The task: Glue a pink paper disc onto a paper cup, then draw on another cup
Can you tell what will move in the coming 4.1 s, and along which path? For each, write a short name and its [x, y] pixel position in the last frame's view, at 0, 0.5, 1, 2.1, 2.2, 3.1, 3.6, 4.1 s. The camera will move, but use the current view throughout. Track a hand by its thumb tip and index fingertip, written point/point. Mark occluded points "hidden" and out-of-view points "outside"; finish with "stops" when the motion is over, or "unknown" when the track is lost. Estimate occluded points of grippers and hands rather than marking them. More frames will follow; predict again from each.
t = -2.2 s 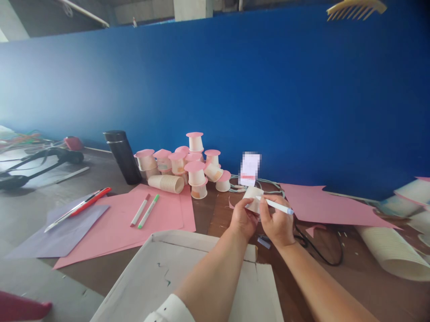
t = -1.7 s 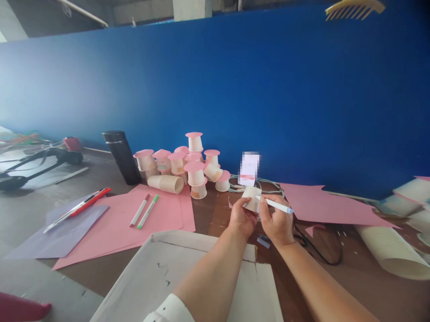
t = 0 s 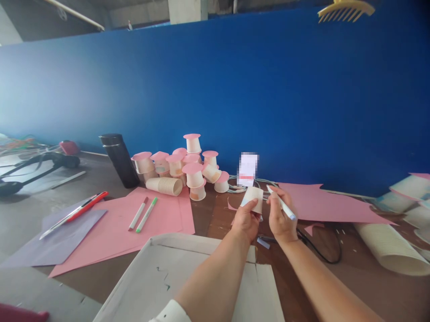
right hand: [274, 194]/[271, 188] [264, 198]/[265, 196] stops

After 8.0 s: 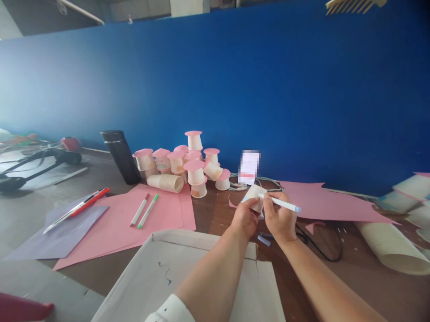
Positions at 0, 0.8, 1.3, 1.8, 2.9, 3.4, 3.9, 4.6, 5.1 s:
white paper cup: [254, 196] [259, 198] [270, 197] [270, 197] [273, 196] [252, 186] stops
white marker with light blue end: [282, 202] [284, 201] [295, 204] [293, 203] [297, 205] [289, 199] [276, 207] stops
left hand: [259, 197]/[258, 194] [263, 199]/[263, 193] [283, 214]/[284, 209] [280, 212]/[283, 212] [285, 215]/[286, 217] [250, 191]/[250, 191] [249, 191]/[250, 190] [255, 192]/[255, 193] [254, 192]/[255, 192]
right hand: [266, 195]/[267, 195] [273, 188]/[266, 187] [283, 188]/[270, 199] [285, 188]/[271, 196] [288, 186]/[267, 190] [284, 189]/[281, 183] [263, 197]/[264, 192] [260, 198]/[261, 196] [262, 197]/[262, 195]

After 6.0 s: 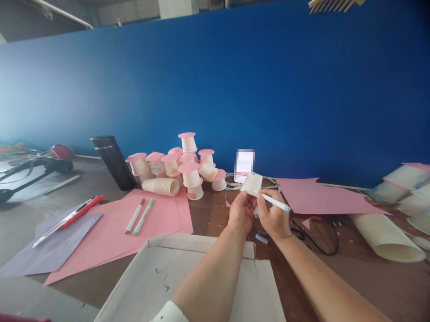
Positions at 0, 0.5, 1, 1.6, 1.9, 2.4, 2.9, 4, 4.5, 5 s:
white paper cup: [252, 184] [252, 185] [251, 185] [250, 186] [250, 186] [250, 186] [249, 186] [267, 189] [248, 183] [249, 183]
white marker with light blue end: [274, 201] [274, 200] [274, 200] [272, 200] [277, 199] [276, 198] [281, 199] [282, 197] [273, 199] [270, 202]
left hand: [246, 192]/[249, 190] [245, 192]/[247, 190] [244, 192]/[247, 191] [244, 193]/[244, 192] [243, 193]/[244, 192] [243, 194]/[244, 192] [241, 193]/[241, 192] [264, 197]/[264, 198] [247, 192]/[247, 193] [251, 191]/[252, 193]
right hand: [259, 196]/[260, 193] [258, 196]/[258, 194] [259, 195]/[259, 194] [258, 196]/[257, 194] [261, 195]/[260, 194] [261, 195]/[260, 194] [272, 189]/[270, 185] [272, 188]/[270, 186] [264, 193]/[265, 180] [257, 196]/[257, 193]

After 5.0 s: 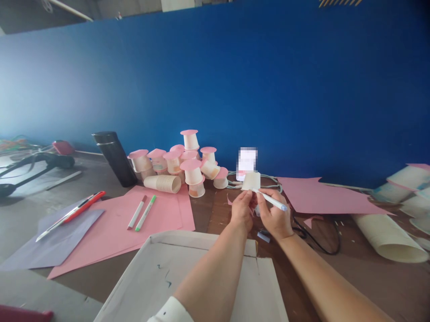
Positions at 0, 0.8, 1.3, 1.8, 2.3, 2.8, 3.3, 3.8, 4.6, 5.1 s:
white marker with light blue end: [273, 200] [274, 200] [278, 198] [278, 197] [278, 196] [274, 195] [279, 195] stops
right hand: [259, 195]/[259, 192] [260, 194]/[260, 192] [264, 193]/[263, 190] [264, 193]/[263, 191] [265, 192]/[263, 190] [261, 193]/[261, 191] [264, 193]/[263, 191] stops

